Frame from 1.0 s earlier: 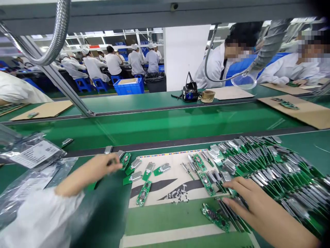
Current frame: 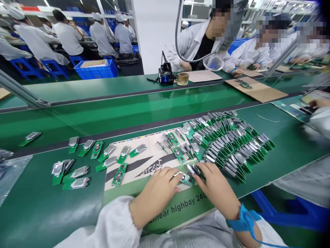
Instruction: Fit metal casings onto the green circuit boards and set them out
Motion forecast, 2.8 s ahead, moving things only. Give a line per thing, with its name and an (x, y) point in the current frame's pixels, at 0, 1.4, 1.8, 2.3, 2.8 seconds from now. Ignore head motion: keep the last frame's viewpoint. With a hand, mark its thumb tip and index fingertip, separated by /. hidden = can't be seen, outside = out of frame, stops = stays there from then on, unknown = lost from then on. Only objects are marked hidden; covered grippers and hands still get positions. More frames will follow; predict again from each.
left hand: (176, 187)/(181, 177) (180, 158)/(181, 158) (183, 157)/(182, 158) (165, 135)/(166, 133) (166, 136)/(165, 136)
right hand: (196, 173)/(194, 167) (189, 161)/(190, 152) (191, 153)/(184, 148) (174, 140)/(174, 137) (167, 141)/(167, 136)

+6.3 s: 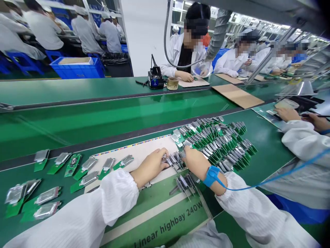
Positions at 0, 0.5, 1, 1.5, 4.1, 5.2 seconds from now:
green circuit board with metal casing: (165, 158) (151, 138) (156, 154) (159, 168) (103, 211) (99, 242)
bunch of cased circuit boards: (175, 161) (169, 159) (209, 149) (259, 136) hidden hidden
bunch of cased circuit boards: (186, 185) (186, 185) (186, 185) (186, 185) (205, 170) hidden
left hand: (167, 165)/(168, 159) (155, 148)/(155, 141) unknown
right hand: (181, 160)/(182, 155) (165, 166)/(171, 155) unknown

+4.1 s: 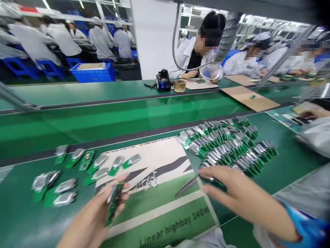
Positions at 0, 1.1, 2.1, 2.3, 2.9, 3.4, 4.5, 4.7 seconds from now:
green circuit board with metal casing: (113, 203) (110, 231) (106, 220) (107, 217) (111, 214) (123, 218) (115, 226) (118, 225)
left hand: (112, 187)/(121, 181) (121, 212)/(128, 203) (119, 204)/(124, 197) (120, 202)/(125, 195) (125, 204)/(134, 191) (140, 225)/(148, 204) (145, 234)/(146, 224) (144, 232)/(147, 225)
right hand: (203, 181)/(197, 169) (155, 173)/(156, 173) (153, 178)/(154, 182) (153, 175)/(153, 181) (153, 188)/(149, 183) (152, 201)/(142, 206) (149, 210)/(137, 223) (149, 211)/(140, 208)

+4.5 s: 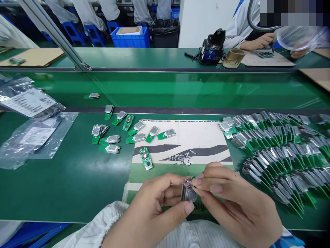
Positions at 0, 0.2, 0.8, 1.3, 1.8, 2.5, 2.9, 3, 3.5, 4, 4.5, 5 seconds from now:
green circuit board with metal casing: (189, 192) (188, 191) (188, 191) (205, 140) (207, 129) (209, 131) stops
green circuit board with metal casing: (167, 134) (167, 134) (167, 134) (167, 134) (170, 132) (180, 168) (191, 180) (194, 184) (201, 192) stops
left hand: (197, 205)/(198, 197) (194, 202)/(196, 197) (191, 201)/(204, 193) (177, 148)/(177, 135) (169, 136)/(173, 131) (183, 174)/(180, 165) (196, 187)/(191, 174) (199, 193)/(195, 178) (202, 201)/(207, 191) (203, 203)/(205, 194) stops
right hand: (203, 185)/(202, 196) (201, 185)/(207, 183) (200, 183)/(205, 176) (202, 138)/(204, 137) (201, 142)/(202, 141) (204, 158)/(202, 161) (218, 176)/(217, 174) (222, 179)/(219, 181) (220, 200)/(206, 195) (218, 197)/(214, 202) (218, 193)/(238, 228) (217, 192)/(238, 226)

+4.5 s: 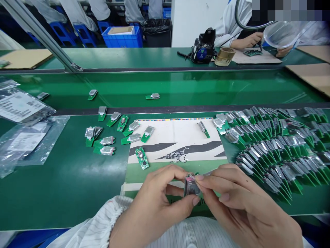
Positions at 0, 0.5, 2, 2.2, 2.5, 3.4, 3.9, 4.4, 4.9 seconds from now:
green circuit board with metal casing: (191, 187) (192, 188) (221, 119) (209, 123) (211, 127) stops
green circuit board with metal casing: (153, 96) (153, 96) (153, 96) (194, 86) (192, 80) (174, 170) (183, 178) (187, 181) (186, 179)
left hand: (195, 198)/(200, 188) (196, 199)/(199, 188) (189, 94)/(188, 90) (191, 95)/(189, 92) (186, 97)/(184, 94) (183, 169)/(179, 163) (186, 178)/(188, 174) (196, 187)/(191, 184) (198, 187)/(192, 183)
right hand: (208, 185)/(226, 217) (208, 185)/(227, 214) (214, 121)/(216, 121) (204, 123)/(207, 123) (196, 138)/(196, 141) (199, 158)/(194, 156) (207, 169)/(202, 173) (201, 175)/(191, 173) (200, 177)/(188, 175)

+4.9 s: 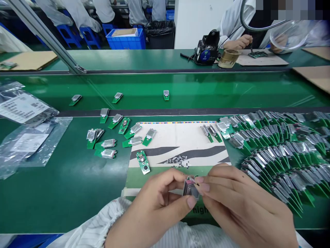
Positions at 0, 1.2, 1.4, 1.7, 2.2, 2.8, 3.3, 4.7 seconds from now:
green circuit board with metal casing: (190, 191) (194, 186) (195, 181) (198, 175) (209, 138) (202, 136) (204, 144) (204, 144)
green circuit board with metal casing: (166, 95) (166, 95) (166, 95) (166, 95) (166, 95) (202, 86) hidden (109, 165)
green circuit board with metal casing: (118, 97) (118, 97) (118, 97) (118, 97) (118, 97) (118, 97) (118, 97) (150, 176)
left hand: (203, 200)/(196, 195) (199, 194)/(200, 193) (198, 191)/(203, 187) (198, 187)/(202, 181) (201, 107)/(201, 102) (195, 95)/(197, 85) (155, 87)/(153, 89) (154, 173)/(153, 147)
right hand: (205, 190)/(194, 190) (206, 181)/(207, 179) (205, 179)/(204, 176) (204, 171)/(204, 171) (201, 144)/(201, 142) (193, 143)/(195, 142) (186, 155)/(184, 159) (194, 164)/(192, 165)

